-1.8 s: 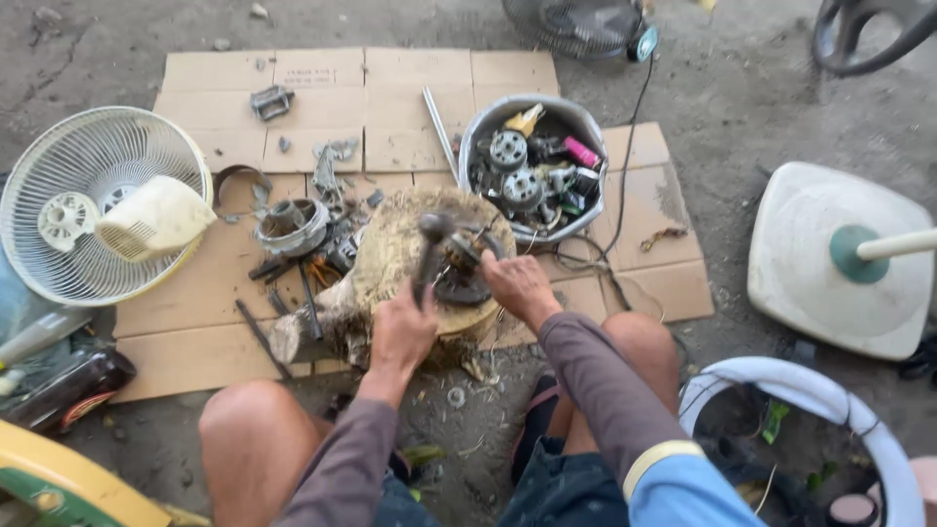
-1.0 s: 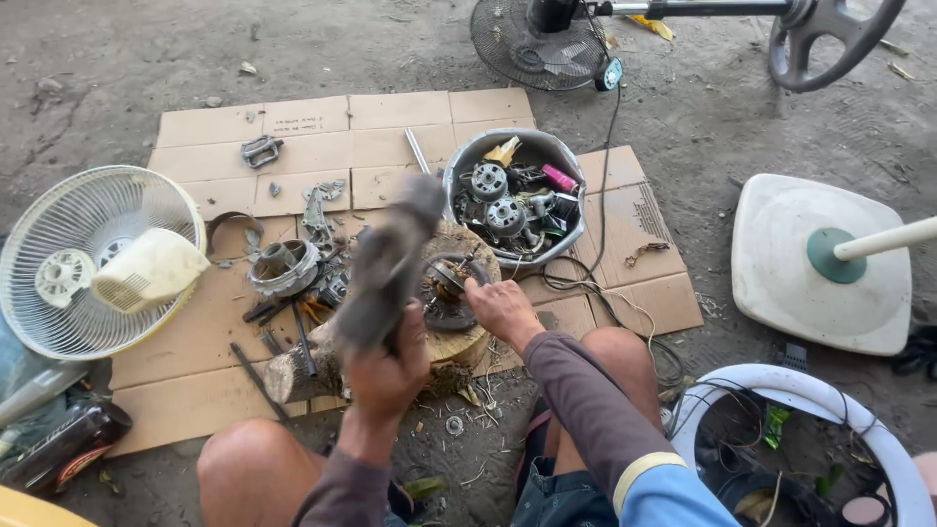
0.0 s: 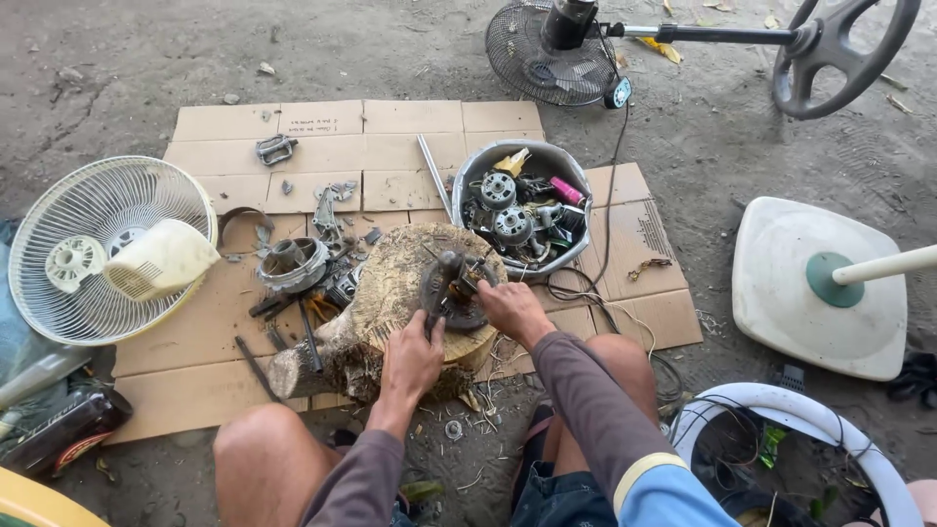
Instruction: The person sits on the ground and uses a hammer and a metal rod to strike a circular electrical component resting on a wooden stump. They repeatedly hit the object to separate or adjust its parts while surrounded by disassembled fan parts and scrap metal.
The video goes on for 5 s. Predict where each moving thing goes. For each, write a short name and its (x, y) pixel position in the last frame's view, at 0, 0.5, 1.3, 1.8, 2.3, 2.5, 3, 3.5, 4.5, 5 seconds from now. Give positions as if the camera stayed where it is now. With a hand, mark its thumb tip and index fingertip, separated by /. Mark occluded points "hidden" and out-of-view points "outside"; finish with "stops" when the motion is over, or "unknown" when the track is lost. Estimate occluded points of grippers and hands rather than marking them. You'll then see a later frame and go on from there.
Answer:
ball-peen hammer with dark handle: (435, 312) (412, 296) (393, 324) (385, 339) (385, 339) (385, 339) (385, 339) (385, 339) (385, 339) (393, 338)
flat metal knife blade: (470, 281) (469, 277) (468, 267) (491, 236) (486, 249) (496, 245) (499, 246) (498, 243) (487, 243) (467, 260)
left hand: (441, 321)/(439, 330) (436, 313)/(444, 310) (406, 334)/(388, 333) (471, 292)/(430, 260) (474, 313)/(434, 275) (473, 314)/(433, 279) (479, 316)/(444, 278) (483, 305)/(441, 269) (478, 295)/(434, 261) (408, 351)/(379, 340)
right hand: (493, 297)/(492, 297) (494, 298)/(492, 301) (482, 301)/(491, 298) (489, 271)/(499, 270) (484, 270)/(489, 268) (487, 264)/(490, 266) (491, 267)/(492, 268) (489, 256)/(494, 256) (492, 275)/(501, 268) (481, 285)/(490, 287)

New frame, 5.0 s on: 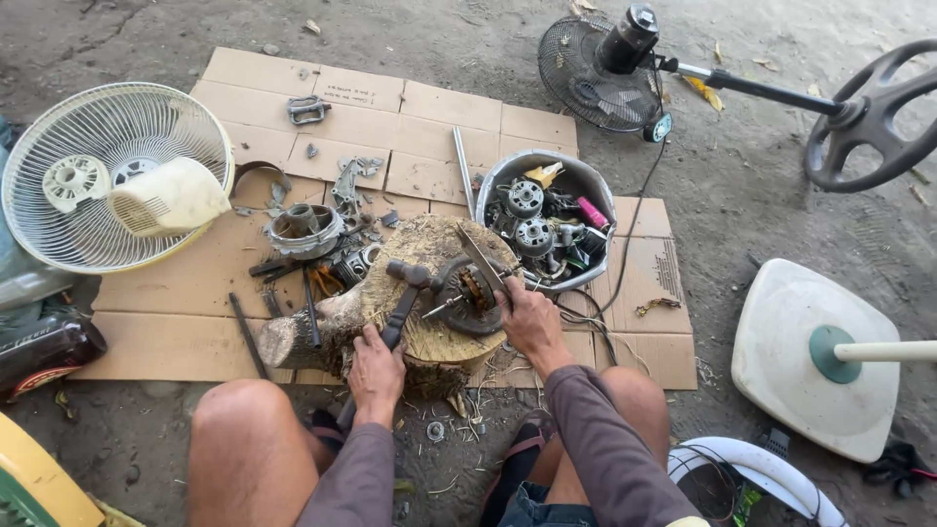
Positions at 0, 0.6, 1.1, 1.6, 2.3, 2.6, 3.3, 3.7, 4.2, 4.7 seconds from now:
ball-peen hammer with dark handle: (391, 329) (404, 291) (460, 314) (471, 284) (477, 284) (493, 280) (467, 304) (473, 289) (461, 306) (385, 299)
left hand: (403, 345)/(374, 328) (423, 284)/(419, 295) (468, 328)/(454, 338) (476, 318)/(466, 318) (480, 306)/(474, 305) (494, 315)/(478, 300) (470, 321)/(462, 327) (483, 323)/(465, 319) (464, 327)/(454, 327) (390, 315)/(379, 295)

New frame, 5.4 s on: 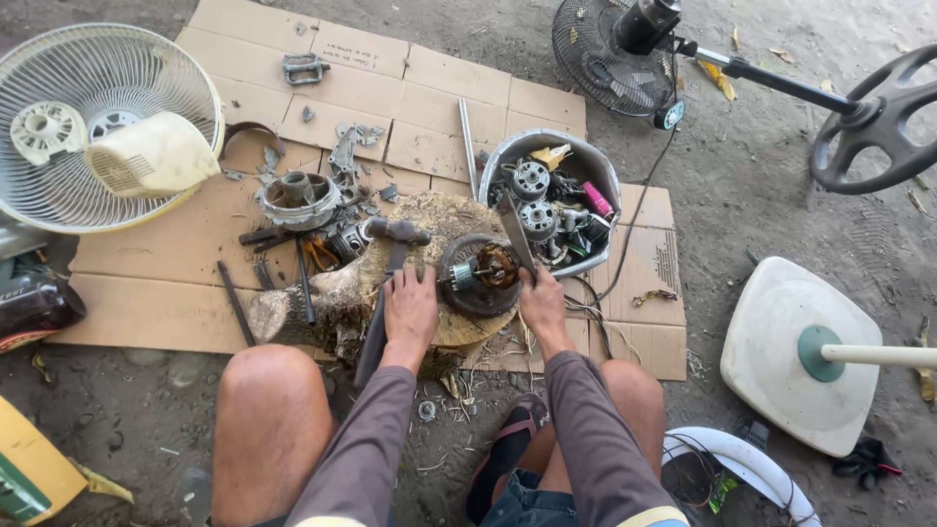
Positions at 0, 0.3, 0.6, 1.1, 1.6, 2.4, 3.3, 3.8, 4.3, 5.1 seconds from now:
flat metal knife blade: (515, 234) (519, 240) (511, 246) (514, 241) (512, 246) (491, 247) (530, 232) (519, 237) (503, 255) (488, 253)
left hand: (427, 298)/(428, 275) (434, 293)/(433, 279) (436, 295)/(438, 283) (471, 293)/(468, 278) (486, 288)/(485, 276) (463, 281)/(468, 270) (492, 298)/(456, 250) (499, 295)/(475, 248) (500, 301)/(464, 241) (398, 324)/(370, 301)
right hand: (520, 274)/(524, 268) (521, 276)/(521, 267) (512, 281)/(519, 271) (519, 280)/(521, 263) (517, 284)/(522, 263) (494, 286)/(504, 262) (526, 274)/(534, 264) (518, 280)/(525, 271) (507, 283)/(512, 279) (501, 292)/(511, 290)

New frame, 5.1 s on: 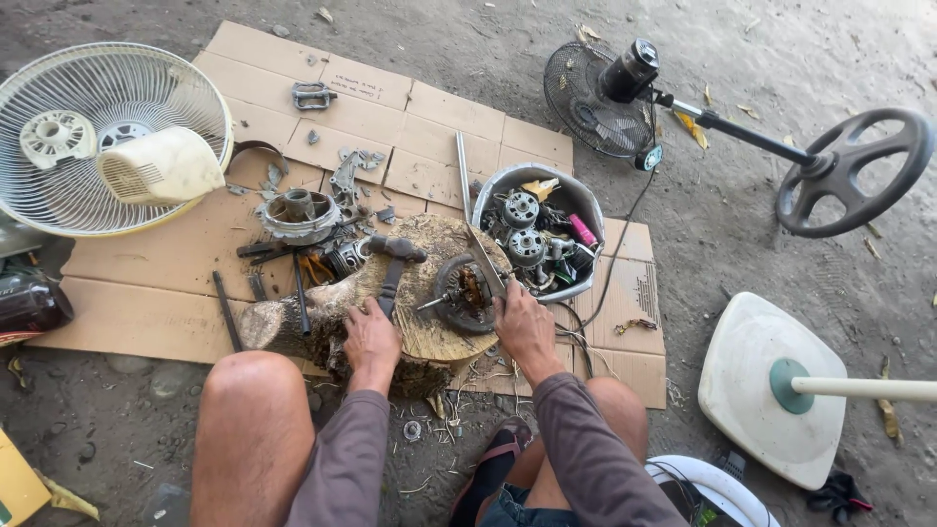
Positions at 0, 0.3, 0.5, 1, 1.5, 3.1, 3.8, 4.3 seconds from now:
ball-peen hammer with dark handle: (384, 303) (377, 301) (385, 294) (472, 258) (506, 269) (491, 279) (473, 300) (467, 298)
flat metal knife blade: (488, 263) (482, 266) (485, 262) (482, 273) (486, 285) (489, 293) (488, 285) (482, 275)
left hand: (396, 329)/(370, 306) (392, 327)/(365, 304) (397, 312)/(379, 295) (475, 280)/(464, 279) (494, 303)/(485, 293) (490, 303)/(469, 310) (468, 324)/(456, 322) (466, 311)/(453, 312)
right hand: (499, 300)/(508, 299) (497, 308)/(505, 307) (495, 307)/(505, 309) (502, 312)/(502, 309) stops

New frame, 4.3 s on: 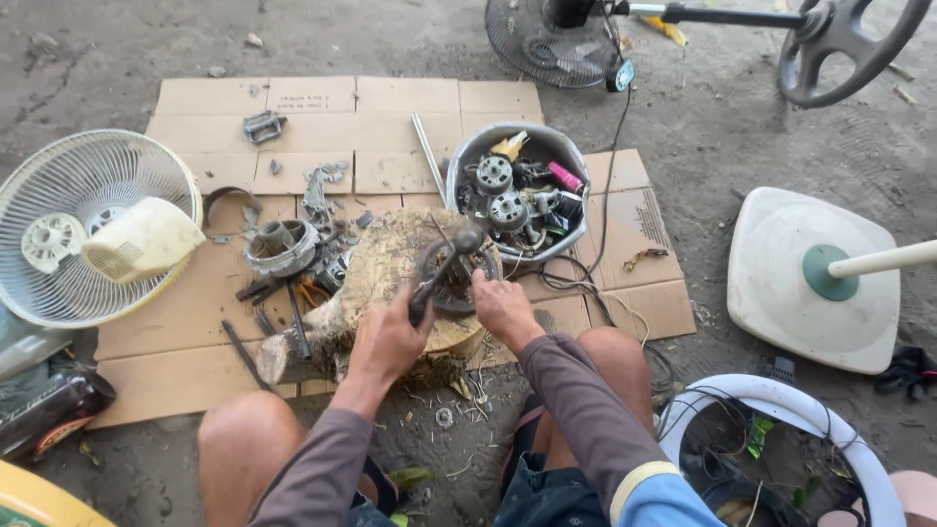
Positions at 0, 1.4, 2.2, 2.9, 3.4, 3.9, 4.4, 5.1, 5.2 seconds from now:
ball-peen hammer with dark handle: (432, 285) (415, 287) (375, 248) (363, 304) (364, 316) stops
flat metal knife blade: (458, 255) (466, 272) (468, 262) (463, 249) (464, 247) (466, 250) (465, 250) (462, 259) (462, 259)
left hand: (434, 298)/(424, 303) (432, 308)/(423, 312) (457, 268)/(459, 262) (369, 320)/(353, 314) (415, 291)/(418, 280) (418, 286)/(429, 275) (419, 286)/(429, 276) (457, 291)/(436, 255) (465, 293)/(440, 255)

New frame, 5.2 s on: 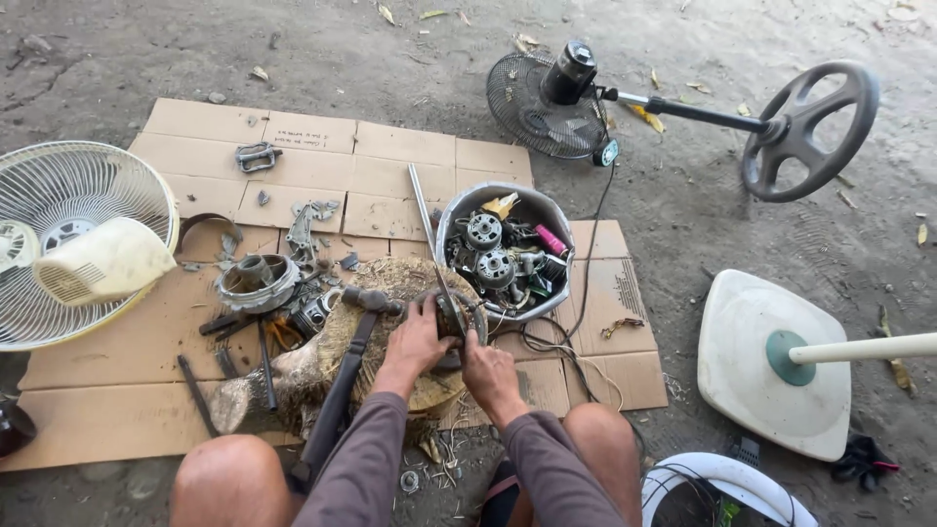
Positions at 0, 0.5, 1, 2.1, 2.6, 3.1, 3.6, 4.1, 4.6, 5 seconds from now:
ball-peen hammer with dark handle: (351, 359) (351, 359) (351, 359) (357, 345) (381, 329) (444, 341) (457, 325) (459, 278) (424, 323) (437, 306)
flat metal knife blade: (452, 305) (451, 305) (479, 287) (454, 295) (451, 295) (466, 306) (463, 305) (459, 306) (455, 297) (455, 308)
left hand: (454, 339)/(432, 299) (450, 346)/(432, 302) (447, 338)/(430, 288) (370, 346)/(350, 337) (397, 327)/(383, 341) (440, 352)/(430, 360) (450, 337)/(439, 343) (463, 317)/(462, 313) (437, 348)/(420, 356) (466, 324)/(454, 330)
right hand: (472, 353)/(473, 334) (470, 358)/(473, 348) (474, 329)/(486, 329) (465, 331)/(477, 335) (475, 334)/(475, 331) (482, 335)/(476, 334) (482, 329)/(476, 329) (479, 333)/(475, 333) (476, 328)/(473, 328) (473, 337)/(469, 335)

